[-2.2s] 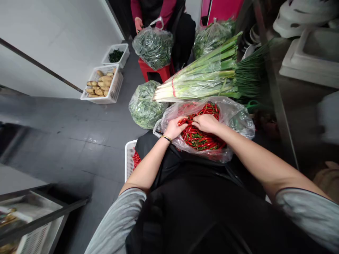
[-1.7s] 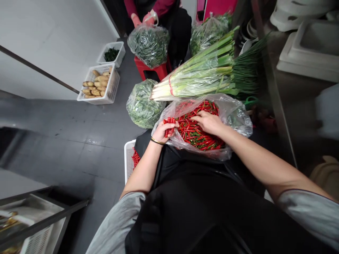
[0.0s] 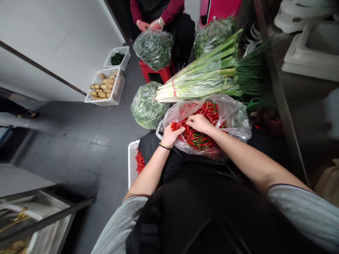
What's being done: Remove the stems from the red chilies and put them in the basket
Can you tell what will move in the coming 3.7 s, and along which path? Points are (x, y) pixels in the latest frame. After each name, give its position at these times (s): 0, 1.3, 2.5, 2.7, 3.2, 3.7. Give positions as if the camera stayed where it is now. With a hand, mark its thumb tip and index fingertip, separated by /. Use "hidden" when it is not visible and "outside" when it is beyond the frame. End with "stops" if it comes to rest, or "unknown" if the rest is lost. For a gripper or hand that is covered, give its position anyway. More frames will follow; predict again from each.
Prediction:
handful of red chilies: (175, 126) (185, 134) (178, 127) (179, 124) (180, 128) (190, 133)
left hand: (186, 129)/(181, 127) (196, 140)/(191, 137) (188, 130)/(183, 128) (191, 127)/(186, 125) (191, 130)/(187, 129) (198, 142)/(196, 136)
right hand: (185, 123)/(187, 126) (192, 135)/(195, 137) (192, 125)/(193, 122) (195, 116)/(197, 118) (201, 127)/(203, 125) (198, 139)/(203, 141)

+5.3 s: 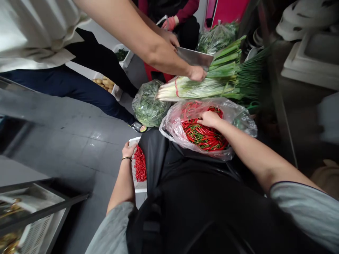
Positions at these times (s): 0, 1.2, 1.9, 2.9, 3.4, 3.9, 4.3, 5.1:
handful of red chilies: hidden (198, 140) (204, 131) (198, 132) (209, 131) (196, 128) (194, 123) (193, 134)
right hand: (198, 120)/(201, 119) (201, 147)/(202, 150) (211, 124)/(209, 130) (221, 129)/(224, 126) (217, 122)/(217, 125) (208, 133)/(209, 132) (210, 137)/(213, 140) (218, 126)/(218, 128)

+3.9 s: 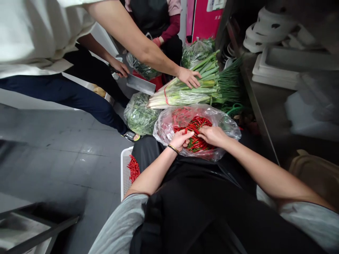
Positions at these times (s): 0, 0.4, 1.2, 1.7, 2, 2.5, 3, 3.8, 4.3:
handful of red chilies: (185, 133) (183, 128) (183, 138) (183, 138) (187, 142) (181, 143) (188, 145) (181, 143) (184, 137)
left hand: (196, 133)/(189, 135) (192, 130)/(187, 132) (190, 136)/(187, 140) (193, 138)/(190, 140) (197, 143)/(191, 147) (190, 142)/(186, 143) (198, 149)/(190, 149) (190, 140)/(191, 140) (194, 137)/(192, 138)
right hand: (198, 136)/(199, 135) (200, 140)/(203, 143) (206, 129)/(207, 130) (194, 132)/(200, 136) (193, 136)/(197, 140) (190, 137)/(191, 138) (194, 146)/(192, 146) (201, 132)/(206, 137) (198, 131)/(203, 135)

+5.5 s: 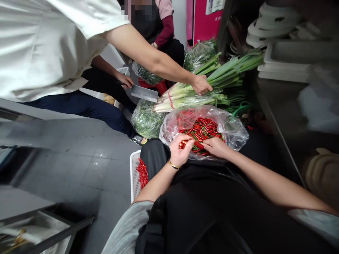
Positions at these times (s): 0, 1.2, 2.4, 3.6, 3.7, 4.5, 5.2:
handful of red chilies: (183, 144) (184, 140) (185, 135) (190, 139) (189, 139) (188, 135) (184, 142)
left hand: (189, 138)/(186, 138) (192, 137)/(189, 137) (194, 134)/(191, 133) (199, 139)/(196, 139) (199, 140)/(196, 139) (197, 135)/(194, 135) (190, 136)/(189, 138)
right hand: (199, 142)/(208, 149) (200, 135)/(203, 138) (197, 133)/(197, 132) (200, 146)/(204, 148) (198, 147)/(204, 151) (194, 131)/(195, 132) (201, 149)/(204, 155)

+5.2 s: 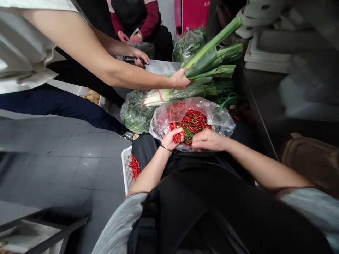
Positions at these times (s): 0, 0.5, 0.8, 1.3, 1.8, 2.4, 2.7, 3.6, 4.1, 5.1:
handful of red chilies: (177, 135) (177, 134) (185, 141) (173, 132) (181, 133) (178, 133) (183, 133) (179, 136) (127, 149) hidden
left hand: (183, 130)/(181, 132) (187, 133)/(182, 133) (195, 145)/(189, 142) (181, 131)/(178, 131) (189, 132)/(187, 130) (183, 130)/(182, 129) (190, 132)/(189, 131) (189, 139)/(186, 136) (135, 151)/(132, 149) (179, 132)/(175, 134)
right hand: (193, 141)/(196, 147) (195, 130)/(196, 131) (191, 138)/(194, 140) (195, 133)/(197, 132) (192, 137)/(194, 138) (194, 118)/(194, 118) (189, 125)/(192, 128) (185, 131)/(193, 138) (194, 125)/(196, 123) (187, 125)/(191, 125)

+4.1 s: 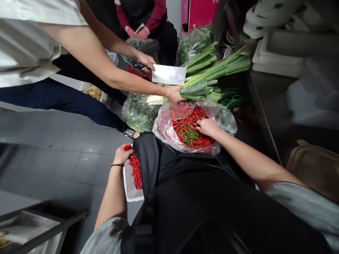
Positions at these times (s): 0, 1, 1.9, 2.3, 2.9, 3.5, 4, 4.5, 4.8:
handful of red chilies: hidden hidden (171, 133) (190, 134) (171, 135) (178, 134) (180, 138) stops
left hand: (136, 150)/(133, 147) (181, 133)/(177, 135) (174, 129)/(176, 130) (199, 135)/(194, 138) (177, 130)/(174, 131) (185, 129)/(178, 133) (186, 130)/(183, 134) (192, 140)/(187, 140) (193, 141)/(189, 141)
right hand: (197, 126)/(198, 125) (189, 126)/(193, 126) (189, 140)/(195, 141) (193, 129)/(197, 132) (205, 136)/(204, 137) (199, 130)/(200, 131) (188, 135)/(190, 136) (187, 137)/(193, 142) (188, 134)/(193, 139)

